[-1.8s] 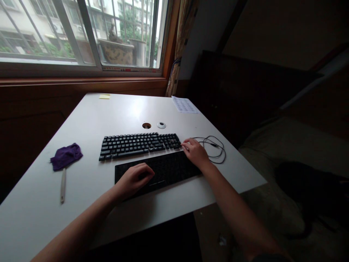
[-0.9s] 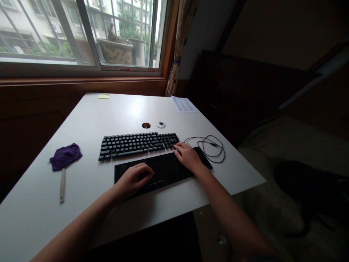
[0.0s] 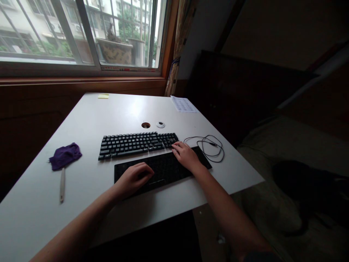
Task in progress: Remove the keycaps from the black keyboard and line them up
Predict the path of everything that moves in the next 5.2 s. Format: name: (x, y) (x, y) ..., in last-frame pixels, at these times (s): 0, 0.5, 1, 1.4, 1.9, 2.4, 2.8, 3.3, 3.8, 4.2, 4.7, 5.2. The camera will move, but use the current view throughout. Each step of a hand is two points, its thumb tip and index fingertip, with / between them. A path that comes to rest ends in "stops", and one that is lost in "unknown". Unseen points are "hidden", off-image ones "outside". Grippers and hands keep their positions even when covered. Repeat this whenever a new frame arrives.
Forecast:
right hand: (174, 150)/(171, 146) (174, 150)/(172, 146) (174, 150)/(172, 145) (174, 150)/(171, 146) (174, 150)/(171, 146) (174, 150)/(170, 146) (174, 151)/(170, 146) (174, 150)/(171, 146) (195, 147)/(191, 143) (211, 159)/(208, 159) (212, 165)/(209, 161) (165, 185)/(162, 182)

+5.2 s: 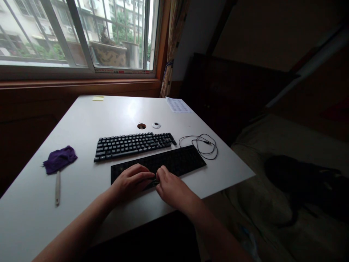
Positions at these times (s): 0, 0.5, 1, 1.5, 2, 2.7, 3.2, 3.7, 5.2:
black keycap: (156, 175) (159, 168) (172, 142) (164, 144) (163, 145) stops
left hand: (148, 181)/(154, 177) (145, 174)/(150, 172) stops
right hand: (162, 184)/(159, 181) (162, 167)/(158, 167) (176, 145)/(170, 139) (169, 148)/(163, 142) (168, 148)/(162, 143) (167, 149)/(161, 142) (167, 149)/(161, 142) (167, 149)/(160, 142) (168, 150)/(161, 145)

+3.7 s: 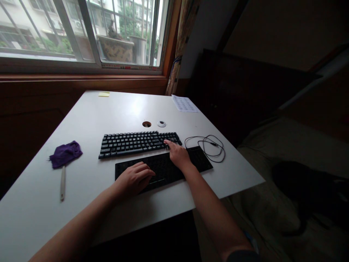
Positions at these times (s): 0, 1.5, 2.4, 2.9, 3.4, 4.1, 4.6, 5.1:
left hand: (150, 176)/(155, 177) (149, 176)/(154, 177) (150, 177)/(155, 177) (150, 177)/(154, 177) (150, 177)/(155, 177) (150, 177)/(155, 178) (147, 171)/(153, 169) (146, 171)/(151, 166)

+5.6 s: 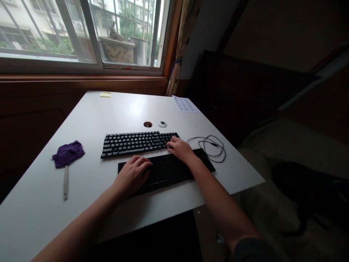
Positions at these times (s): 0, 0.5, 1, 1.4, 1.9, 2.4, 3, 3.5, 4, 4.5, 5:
right hand: (169, 149)/(168, 146) (169, 148)/(167, 145) (170, 147)/(167, 146) (169, 146)/(167, 146) (169, 147)/(167, 147) (174, 147)/(165, 140) (173, 148)/(165, 141) (178, 146)/(171, 143) (178, 149)/(171, 145) (181, 147)/(174, 142) (184, 145)/(178, 141)

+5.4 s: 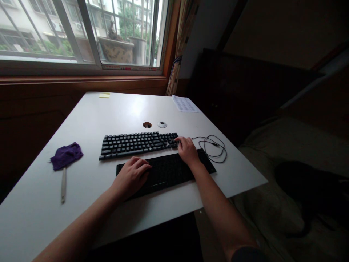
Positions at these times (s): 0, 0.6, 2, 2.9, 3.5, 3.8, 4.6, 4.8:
right hand: (180, 144)/(175, 141) (170, 143)/(165, 140) (169, 144)/(163, 139) (169, 145)/(161, 140) (178, 144)/(172, 139) (177, 146)/(170, 142) (173, 148)/(164, 143) (172, 148)/(163, 144)

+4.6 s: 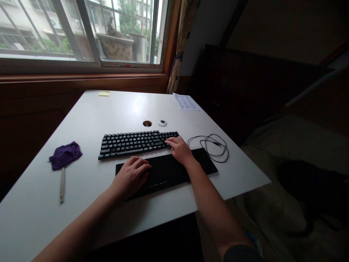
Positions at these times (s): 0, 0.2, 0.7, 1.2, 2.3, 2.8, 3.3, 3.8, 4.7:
right hand: (173, 147)/(164, 142) (172, 147)/(164, 143) (172, 147)/(164, 143) (178, 145)/(170, 139) (181, 144)/(174, 139) (180, 144)/(172, 140) (183, 143)/(177, 138) (182, 144)/(176, 139) (177, 145)/(170, 140)

